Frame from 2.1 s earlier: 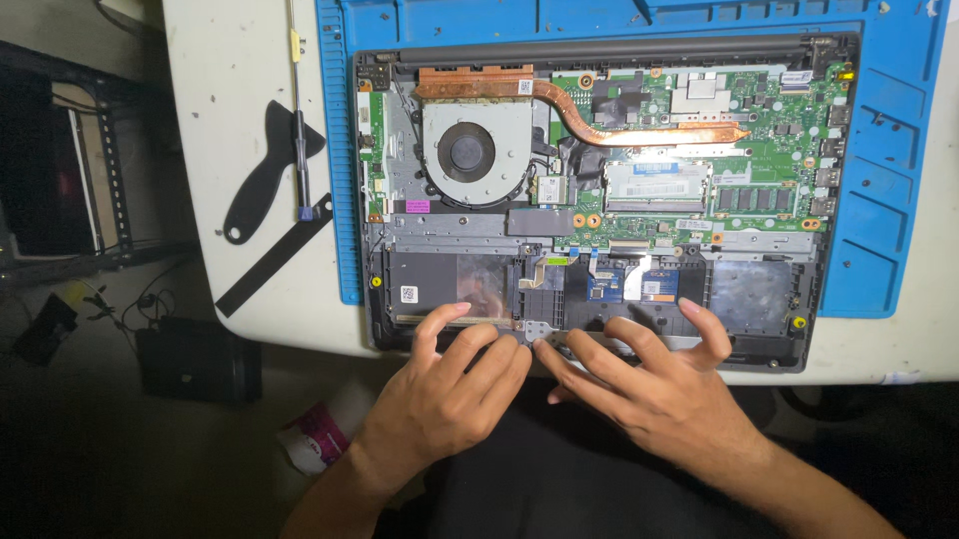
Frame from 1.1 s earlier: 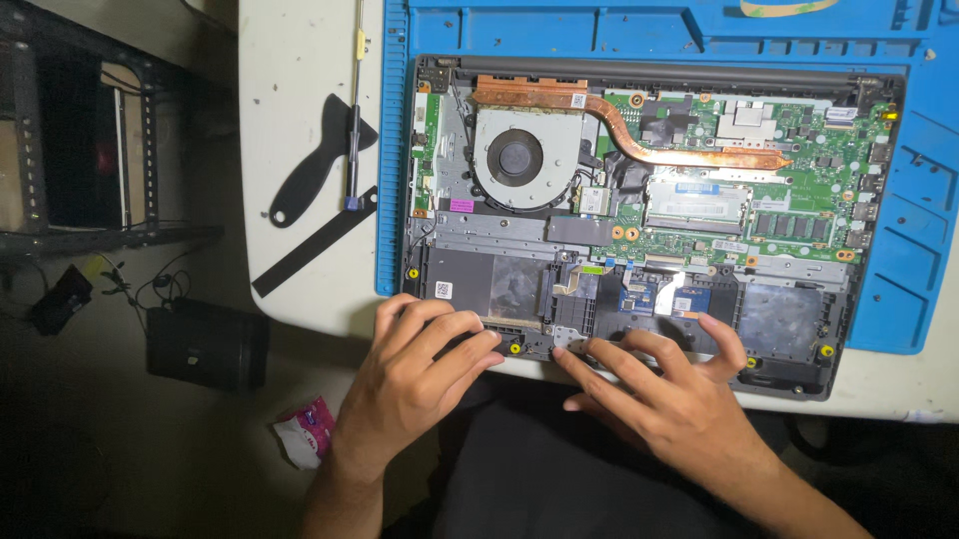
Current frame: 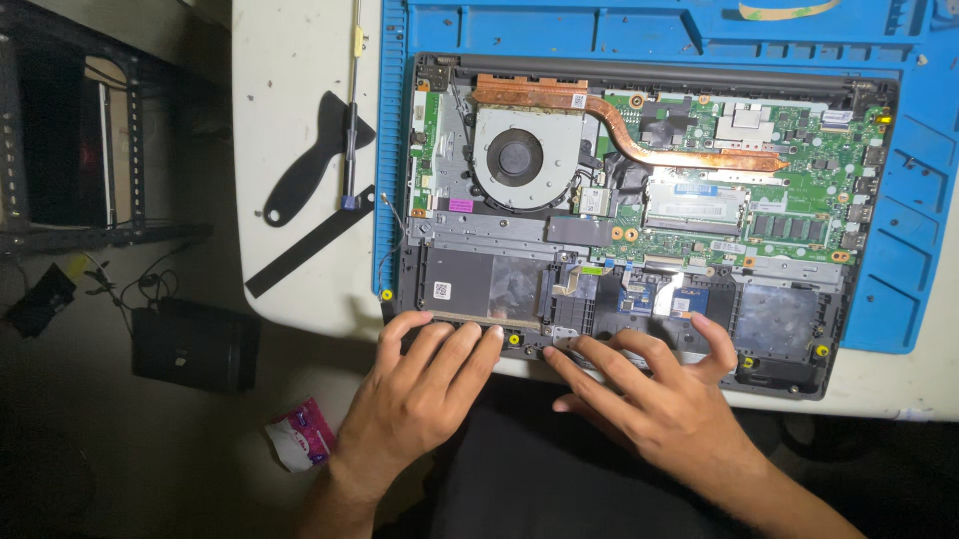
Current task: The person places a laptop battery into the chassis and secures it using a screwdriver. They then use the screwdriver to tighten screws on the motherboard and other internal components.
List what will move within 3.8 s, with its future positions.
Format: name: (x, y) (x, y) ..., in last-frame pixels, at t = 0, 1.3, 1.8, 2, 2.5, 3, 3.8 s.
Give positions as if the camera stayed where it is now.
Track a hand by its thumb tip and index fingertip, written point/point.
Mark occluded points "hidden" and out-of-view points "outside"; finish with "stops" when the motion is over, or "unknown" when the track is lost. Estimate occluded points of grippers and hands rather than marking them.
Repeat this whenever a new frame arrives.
black speaker with yellow grommets and wire: (442, 331) (441, 332) (438, 332) (437, 331) (437, 331) (447, 335) (413, 335)
left hand: (481, 342)/(495, 331) (474, 355)/(492, 346) (477, 347)/(491, 343) (478, 346)/(492, 339) (473, 345)/(491, 341) (455, 339)/(464, 334) (383, 330)/(379, 314)
right hand: (554, 391)/(552, 352) (536, 399)/(543, 349) (536, 393)/(541, 346) (536, 391)/(540, 350) (535, 395)/(540, 351) (576, 387)/(576, 346) (467, 389)/(443, 339)

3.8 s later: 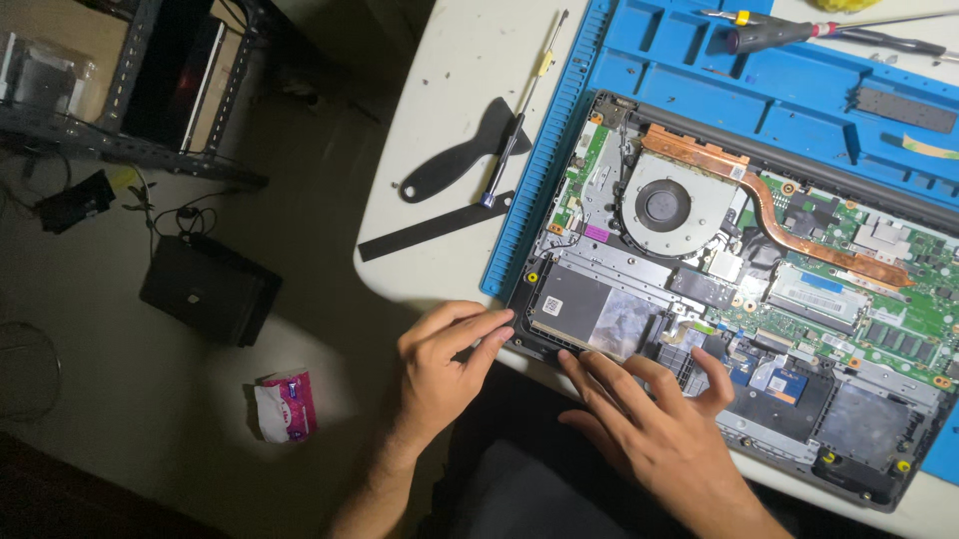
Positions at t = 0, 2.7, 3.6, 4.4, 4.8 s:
left hand: (507, 327)/(510, 311) (529, 253)/(538, 243) (520, 250)/(527, 248) (529, 248)/(536, 248) (528, 247)/(535, 245)

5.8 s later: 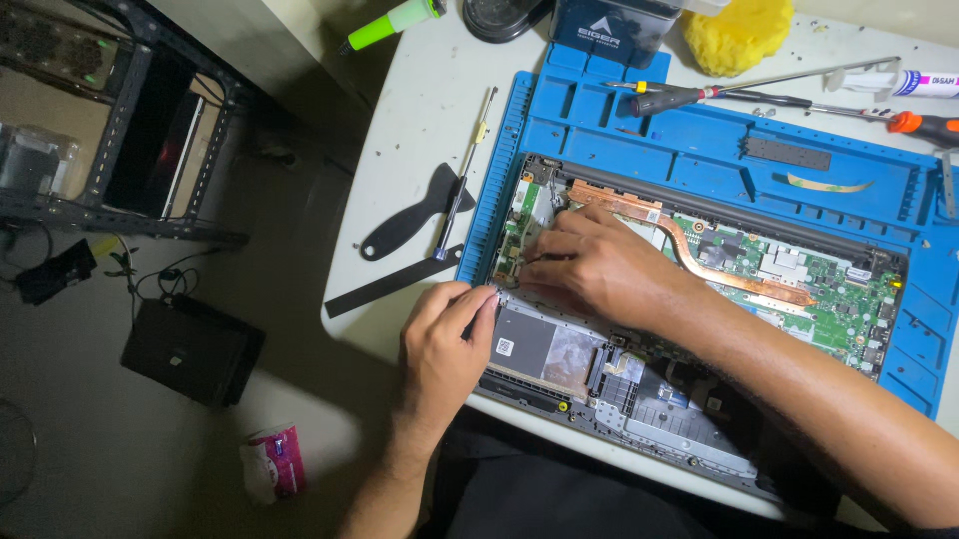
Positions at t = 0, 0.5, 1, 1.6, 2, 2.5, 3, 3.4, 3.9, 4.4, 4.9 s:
right hand: (532, 285)/(527, 279) (522, 281)/(522, 273) (530, 269)/(531, 242) (525, 265)/(539, 260) (529, 268)/(541, 262) (523, 288)/(536, 276) (520, 278)/(535, 276) (532, 296)/(544, 287) (531, 278)/(535, 267) (523, 267)/(523, 252) (519, 263)/(524, 256)

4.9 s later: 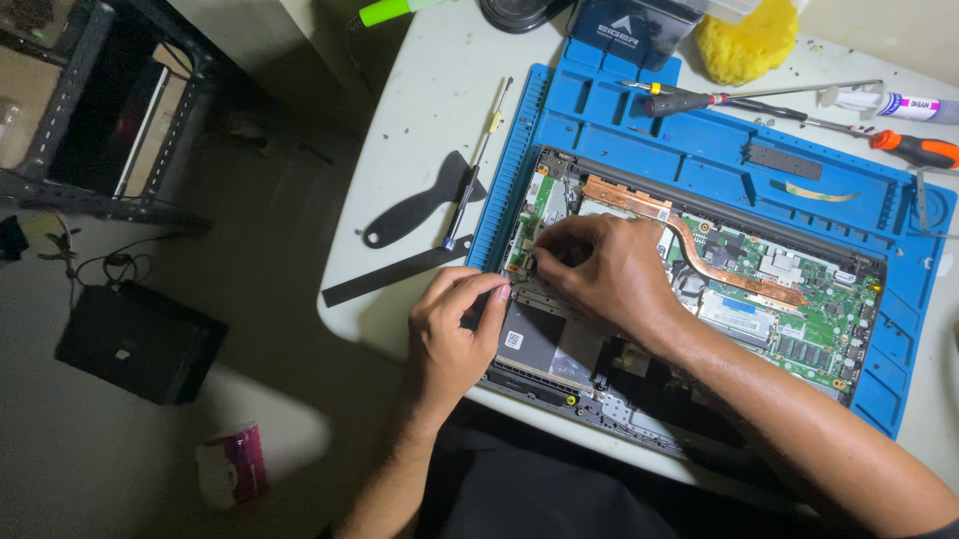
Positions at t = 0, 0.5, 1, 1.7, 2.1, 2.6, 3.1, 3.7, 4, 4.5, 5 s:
metal drive bracket: (923, 201) (923, 201) (923, 201) (923, 201) (923, 201) (923, 201) (923, 201) (923, 201) (923, 201) (923, 201) outside
left hand: (505, 284)/(509, 281) (507, 285)/(510, 279) (507, 284)/(510, 278) (505, 284)/(508, 277) (519, 260)/(520, 247) (525, 254)/(528, 228) (529, 256)/(529, 239) (506, 252)/(491, 246) (458, 264)/(434, 275) (462, 284)/(453, 297) (458, 233)/(453, 237)
right hand: (534, 255)/(538, 249) (532, 253)/(541, 250) (535, 252)/(542, 248) (548, 251)/(537, 246) (546, 248)/(537, 243) (538, 249)/(533, 245) (550, 251)/(543, 245) (545, 243)/(539, 239) (550, 247)/(540, 244) (558, 246)/(546, 245) (912, 233)/(950, 213)

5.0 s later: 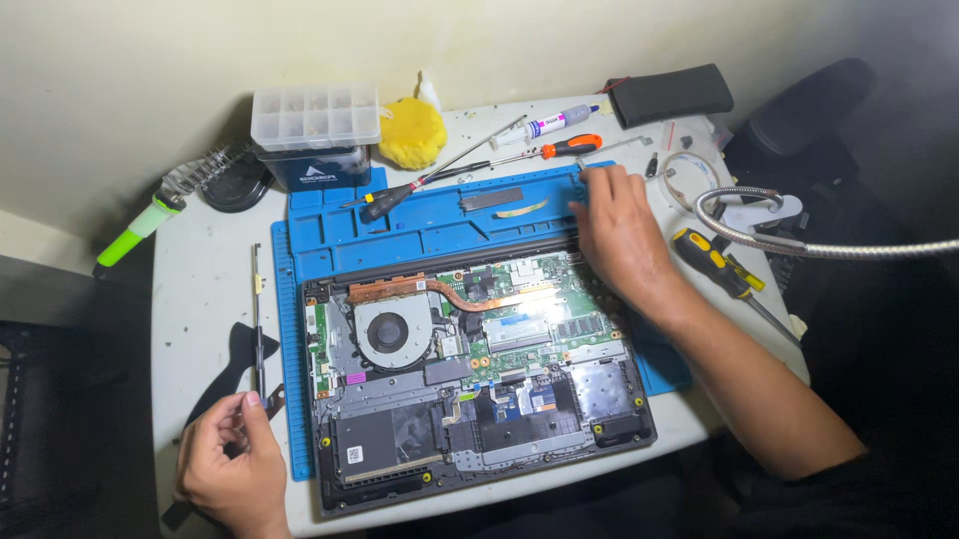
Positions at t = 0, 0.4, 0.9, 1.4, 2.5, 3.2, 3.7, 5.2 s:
metal drive bracket: (623, 147) (603, 154) (614, 212) (595, 253) (427, 495) (392, 420) (390, 420) (386, 435)
left hand: (245, 396)/(244, 400) (249, 395)/(247, 399) (256, 394)/(252, 399) (247, 400)/(249, 406) (384, 500)/(380, 454) (329, 429)/(336, 414) (340, 416)/(339, 408) (319, 429)/(321, 423)
right hand: (572, 206)/(581, 183) (594, 186)/(598, 180) (606, 218)/(600, 199) (634, 280)/(633, 272) outside/(426, 525) (459, 518)/(448, 396) (449, 494)/(439, 398) (423, 457)/(426, 446)

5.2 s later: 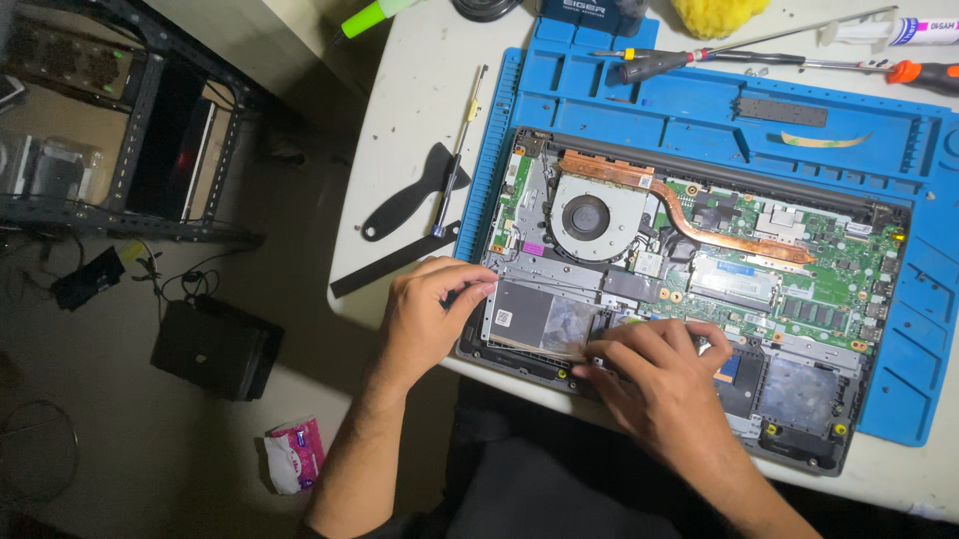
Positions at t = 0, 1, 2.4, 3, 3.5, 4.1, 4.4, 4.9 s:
metal drive bracket: (541, 320) (556, 317) stops
left hand: (493, 284)/(495, 279) (528, 330)/(532, 284) (571, 353)/(587, 303) (578, 347)/(590, 303) (570, 285)/(578, 281) (565, 283)/(580, 283) (569, 281)/(577, 276) (557, 343)/(560, 335)
right hand: (579, 361)/(589, 354) (606, 376)/(632, 323) (626, 368)/(650, 312) (597, 365)/(630, 307) (599, 366)/(637, 330) (612, 367)/(641, 336) (606, 392)/(612, 370) (604, 401)/(603, 367)

